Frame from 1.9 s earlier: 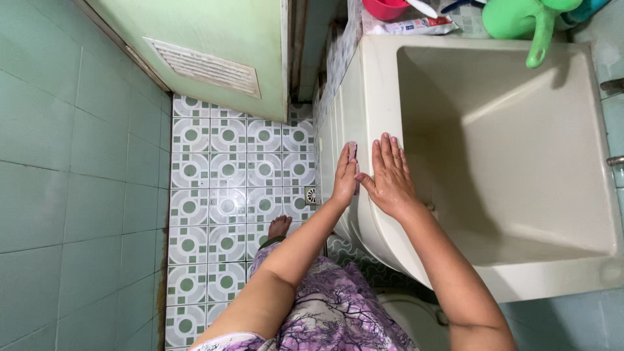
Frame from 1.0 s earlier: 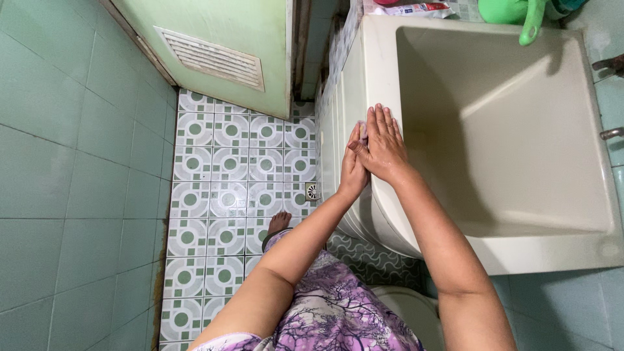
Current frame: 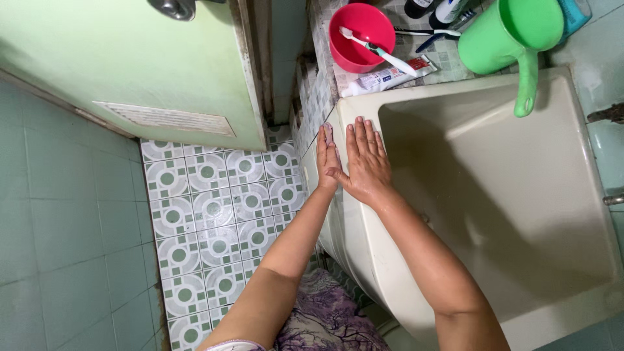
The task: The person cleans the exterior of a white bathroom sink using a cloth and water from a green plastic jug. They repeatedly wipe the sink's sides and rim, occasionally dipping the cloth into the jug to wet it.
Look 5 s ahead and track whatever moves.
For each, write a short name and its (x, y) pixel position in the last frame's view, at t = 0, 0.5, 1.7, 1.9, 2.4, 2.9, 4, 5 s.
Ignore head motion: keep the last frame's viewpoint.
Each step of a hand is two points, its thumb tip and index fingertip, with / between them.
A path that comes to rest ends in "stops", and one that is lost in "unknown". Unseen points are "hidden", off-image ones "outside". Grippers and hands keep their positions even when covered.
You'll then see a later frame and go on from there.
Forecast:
pink cloth: (330, 136) (337, 157) (349, 200) (351, 208) (334, 150) (327, 133) (347, 202) (320, 134)
left hand: (332, 144)/(326, 126) (343, 170)/(339, 152) (323, 273)/(346, 231) (329, 223)/(343, 198) (337, 160)/(327, 141) (329, 141)/(320, 124) (346, 221)/(339, 198) (323, 142)/(315, 130)
right hand: (326, 171)/(353, 126) (333, 162)/(355, 122) (321, 294)/(339, 253) (328, 299)/(324, 255) (333, 231)/(331, 194) (331, 211)/(331, 181) (317, 257)/(323, 234) (330, 200)/(330, 184)

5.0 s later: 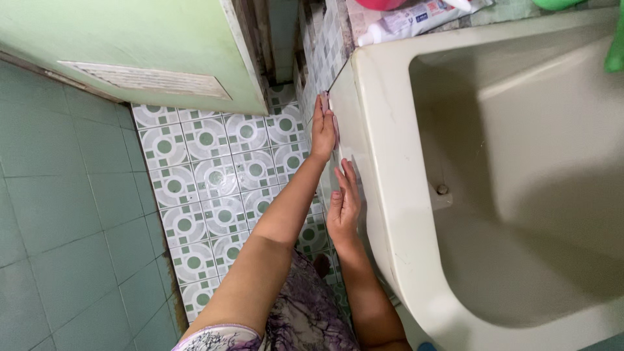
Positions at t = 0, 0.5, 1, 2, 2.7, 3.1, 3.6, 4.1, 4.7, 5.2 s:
pink cloth: (326, 102) (338, 177) (352, 214) (399, 179) (381, 38) (387, 92) (395, 211) (471, 295) (526, 296) outside
left hand: (328, 112)/(320, 96) (338, 186)/(331, 168) (360, 226)/(348, 204) (398, 210)/(388, 169) (399, 72)/(370, 33) (405, 138)/(378, 92) (415, 274)/(390, 225) outside/(475, 319) outside/(531, 321) (573, 335)/(558, 289)
right hand: (337, 189)/(337, 168) (326, 235)/(320, 212) (331, 305)/(324, 269) (373, 205)/(395, 167) (353, 67)/(376, 29) (362, 120)/(387, 84) (371, 240)/(395, 211) (449, 312)/(471, 294) (506, 306)/(538, 298) outside

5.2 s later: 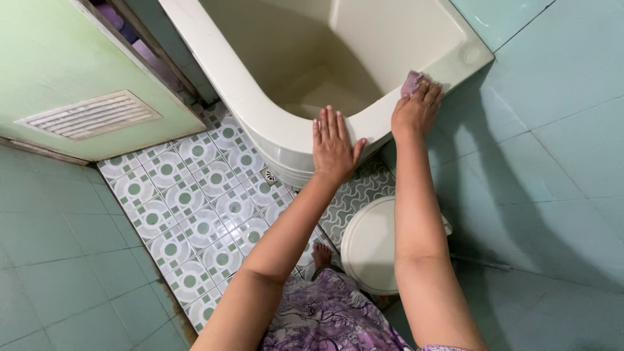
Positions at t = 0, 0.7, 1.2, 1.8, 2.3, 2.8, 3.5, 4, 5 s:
pink cloth: (414, 85) (329, 113) (211, 139) (198, 129) (212, 129) (202, 127) (149, 49) (223, 17) outside
left hand: (364, 140)/(336, 112) (302, 143)/(281, 118) (211, 170)/(208, 147) (218, 138)/(196, 127) (219, 142)/(212, 132) (212, 140)/(203, 130) (139, 57)/(141, 43) (203, 3)/outside outside
right hand: (405, 96)/(428, 83) (327, 131)/(339, 109) (218, 153)/(219, 131) (160, 163)/(168, 156) (161, 152)/(168, 147) (164, 151)/(167, 145) (190, 171)/(189, 158) (229, 128)/(232, 128) outside

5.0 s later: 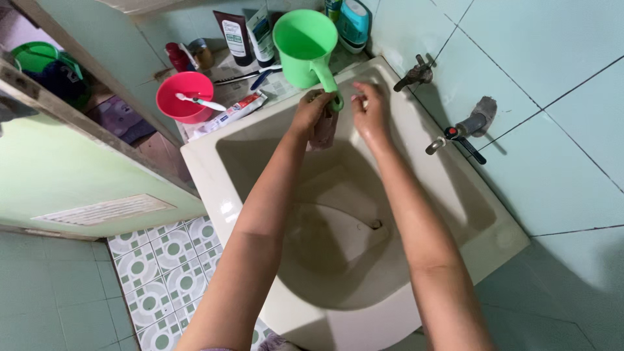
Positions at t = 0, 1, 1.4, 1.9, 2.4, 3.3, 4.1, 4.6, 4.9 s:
pink cloth: (324, 129) (351, 188) (351, 192) (360, 190) (356, 187) stops
green plastic jug: (305, 47) (371, 100) (370, 122) (385, 114) (383, 109) (383, 107) stops
dark metal tap handle: (424, 67) (434, 72) (440, 72) (440, 76) (439, 71) (441, 67) (437, 69) (438, 73) (440, 67)
left hand: (331, 91)/(330, 92) (375, 165)/(372, 157) (371, 164)/(372, 160) (378, 166)/(378, 159) (378, 165)/(378, 161) (375, 164)/(377, 157) stops
right hand: (355, 98)/(354, 84) (417, 78)/(420, 75) (421, 78)/(422, 73) (413, 69)/(426, 79) (419, 72)/(422, 73) (421, 72)/(425, 63) (414, 80)/(419, 62) (417, 73)/(417, 74) (416, 67)/(420, 73)

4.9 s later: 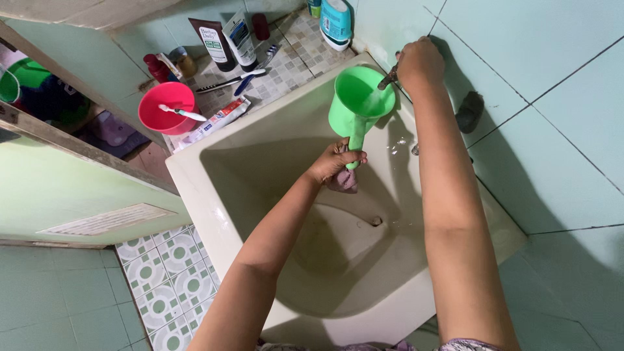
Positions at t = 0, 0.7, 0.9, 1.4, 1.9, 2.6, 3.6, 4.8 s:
green plastic jug: (362, 99) (360, 100) (361, 99) (362, 100) (360, 101) (365, 103) (344, 107) (312, 177)
dark metal tap handle: (424, 53) (424, 46) (421, 45) (421, 50) (423, 50) (423, 48) (403, 71) (403, 71)
left hand: (362, 156)/(362, 151) (360, 157)/(359, 155) (359, 156)/(359, 151) (358, 156)/(359, 151) (358, 157)/(359, 153) (362, 160)/(364, 156) (355, 159)/(358, 150) (321, 251)/(332, 232)
right hand: (400, 53)/(405, 59) (400, 51)/(406, 52) (396, 54)/(402, 53) (402, 63)/(406, 58) (401, 55)/(407, 57) (396, 66)/(402, 61) (359, 139)/(373, 125) (345, 158)/(341, 149)

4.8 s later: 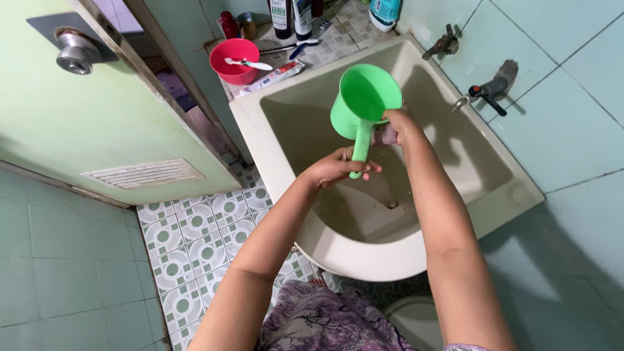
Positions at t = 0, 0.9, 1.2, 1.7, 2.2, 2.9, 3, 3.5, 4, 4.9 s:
pink cloth: (387, 135) (370, 100) (363, 87) (367, 13) (332, 26) (322, 18) (331, 4) (318, 18) (331, 11) (314, 23)
green plastic jug: (366, 101) (369, 111) (369, 83) (357, 41) (309, 9) outside outside outside (302, 2) (261, 51)
left hand: (366, 167)/(375, 155) (366, 151)/(365, 153) (371, 122)/(373, 123) (360, 78)/(363, 80) (318, 50)/(322, 49) (308, 34)/(314, 34) (305, 33)/(310, 33) (308, 35)/(312, 35) (307, 41)/(312, 42) (272, 101)/(278, 98)
right hand: (380, 112)/(376, 105) (364, 114)/(362, 112) (363, 89)/(367, 87) outside (330, 46)/(331, 34) (329, 29)/(329, 20) (331, 26)/(332, 18) (324, 38)/(323, 31) (330, 34)/(331, 30) (323, 10)/(318, 12)

